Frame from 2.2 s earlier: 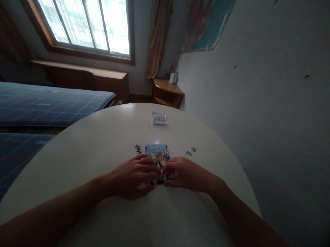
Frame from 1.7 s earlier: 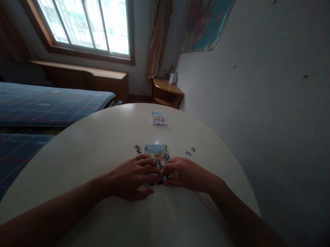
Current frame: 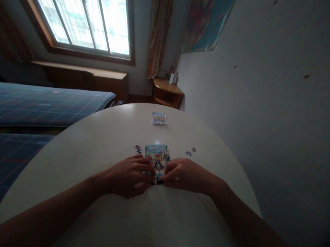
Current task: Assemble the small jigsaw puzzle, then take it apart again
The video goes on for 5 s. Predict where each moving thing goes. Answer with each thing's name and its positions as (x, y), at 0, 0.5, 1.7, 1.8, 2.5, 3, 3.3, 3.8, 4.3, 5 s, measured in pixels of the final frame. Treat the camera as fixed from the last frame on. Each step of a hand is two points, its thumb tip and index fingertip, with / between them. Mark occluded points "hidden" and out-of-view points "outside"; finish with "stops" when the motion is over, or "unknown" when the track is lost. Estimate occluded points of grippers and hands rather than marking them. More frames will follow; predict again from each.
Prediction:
dark blue jigsaw piece: (139, 152) (139, 152) (138, 154) (138, 155) (142, 158) (156, 161) (158, 164) stops
left hand: (149, 185)/(155, 185) (150, 186)/(156, 186) (138, 157)/(138, 156) (137, 158)/(138, 157) (140, 159)/(143, 161) (155, 160)/(154, 161) (159, 166)/(154, 168) (159, 171)/(155, 167) (158, 170)/(156, 166) (154, 163)/(155, 163)
right hand: (165, 184)/(161, 186) (165, 184)/(159, 185) (184, 156)/(181, 152) (183, 155)/(181, 151) (174, 159)/(171, 158) (157, 165)/(155, 160) (160, 159)/(160, 157) (159, 162)/(159, 162) (160, 166)/(157, 163) (160, 169)/(162, 169)

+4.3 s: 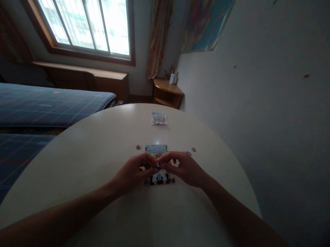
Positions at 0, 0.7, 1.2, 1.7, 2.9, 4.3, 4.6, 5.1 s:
dark blue jigsaw piece: (158, 165) (158, 164) (156, 171) (156, 172) (161, 167) (159, 167) (157, 164) (166, 165)
left hand: (158, 170)/(156, 166) (154, 163)/(155, 163) (152, 168)/(156, 171) (151, 169)/(156, 170) (155, 170)/(157, 169) (157, 170)/(159, 171) (155, 164)/(156, 166) (157, 175)/(157, 178)
right hand: (160, 165)/(157, 163) (160, 168)/(162, 169) (163, 186)/(158, 181) (162, 185)/(158, 183) (165, 168)/(163, 167) (163, 171)/(160, 171) (157, 168)/(157, 159) (167, 164)/(166, 165)

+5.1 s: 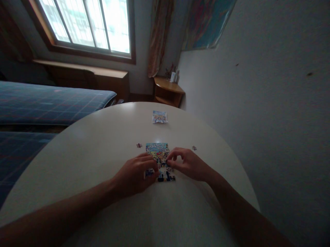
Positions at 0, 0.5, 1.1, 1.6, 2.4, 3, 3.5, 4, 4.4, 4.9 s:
left hand: (158, 173)/(158, 175) (161, 200)/(164, 195) (161, 201)/(163, 195) (160, 198)/(165, 194) (160, 196)/(172, 184) (164, 200)/(173, 184) (139, 146)/(141, 146) (138, 146)/(141, 147) (141, 148)/(143, 147) (145, 152)/(148, 150)
right hand: (167, 162)/(167, 163) (168, 167)/(168, 168) (168, 169)/(166, 166) (170, 168)/(164, 166) (170, 168)/(163, 165) (167, 168)/(164, 167) (199, 145)/(198, 146) (189, 163)/(185, 156) (188, 163)/(184, 159) (185, 163)/(182, 158)

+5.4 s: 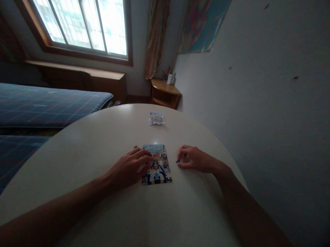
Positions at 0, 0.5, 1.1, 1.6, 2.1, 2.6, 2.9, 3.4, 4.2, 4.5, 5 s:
blue and white jigsaw piece: (178, 162) (178, 161) (177, 162) (177, 162) (175, 165) (157, 159) (153, 160) (154, 171) (152, 172) stops
left hand: (151, 164)/(155, 162) (149, 162)/(152, 159) (150, 162)/(152, 159) (150, 162)/(153, 159) (150, 162)/(153, 159) (154, 164)/(156, 164) (151, 159)/(152, 162) (150, 165)/(149, 170) (149, 167)/(149, 169) (148, 167)/(149, 168) (135, 150)/(137, 145)
right hand: (179, 166)/(179, 162) (178, 164)/(176, 161) (178, 166)/(177, 163) (177, 166)/(176, 164) (177, 169)/(176, 167) (159, 159)/(155, 157) (154, 163)/(155, 160) (160, 180)/(158, 176) (159, 182)/(152, 180) (159, 183)/(152, 181) (157, 184)/(150, 174)

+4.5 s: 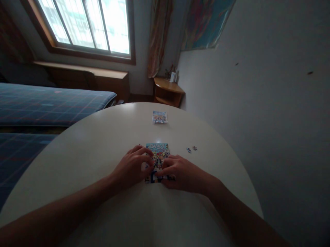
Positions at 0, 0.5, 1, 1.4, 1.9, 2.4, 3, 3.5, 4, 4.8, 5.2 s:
reddish multicolored jigsaw piece: (139, 146) (139, 146) (139, 149) (146, 152) (157, 158) (172, 163) (171, 170) stops
left hand: (152, 165)/(152, 167) (138, 149)/(140, 144) (138, 149)/(137, 148) (145, 150)/(145, 151) (154, 158)/(155, 159) (160, 190)/(170, 179) (160, 218)/(176, 189) stops
right hand: (163, 182)/(156, 179) (161, 183)/(154, 173) (185, 149)/(182, 149) (169, 155)/(167, 155) (158, 160)/(156, 158) (174, 163)/(171, 163) (172, 171)/(170, 171) (171, 174)/(170, 172) (171, 177)/(171, 171) (173, 177)/(171, 176) (183, 154)/(182, 154)

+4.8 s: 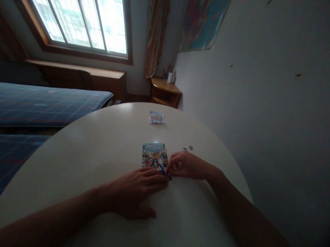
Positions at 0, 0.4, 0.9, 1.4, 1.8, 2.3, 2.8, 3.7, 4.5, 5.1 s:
pink multicolored jigsaw piece: (191, 148) (191, 148) (191, 148) (183, 160) (175, 162) (165, 157) (162, 158) (160, 159) (159, 160) hidden
left hand: (155, 218)/(173, 187) (155, 217)/(174, 188) (154, 220)/(172, 186) (154, 221)/(173, 188) (154, 220)/(172, 188) (154, 221)/(171, 189) (154, 220)/(170, 189) (154, 220)/(170, 190) (155, 220)/(172, 190) (146, 175)/(157, 160)
right hand: (169, 177)/(167, 175) (179, 153)/(178, 154) (191, 150)/(189, 148) (185, 163)/(184, 160) (177, 163)/(177, 163) (167, 157)/(166, 157) (164, 159)/(159, 158) (161, 161)/(158, 159) (186, 145)/(185, 145) (183, 152)/(184, 151)

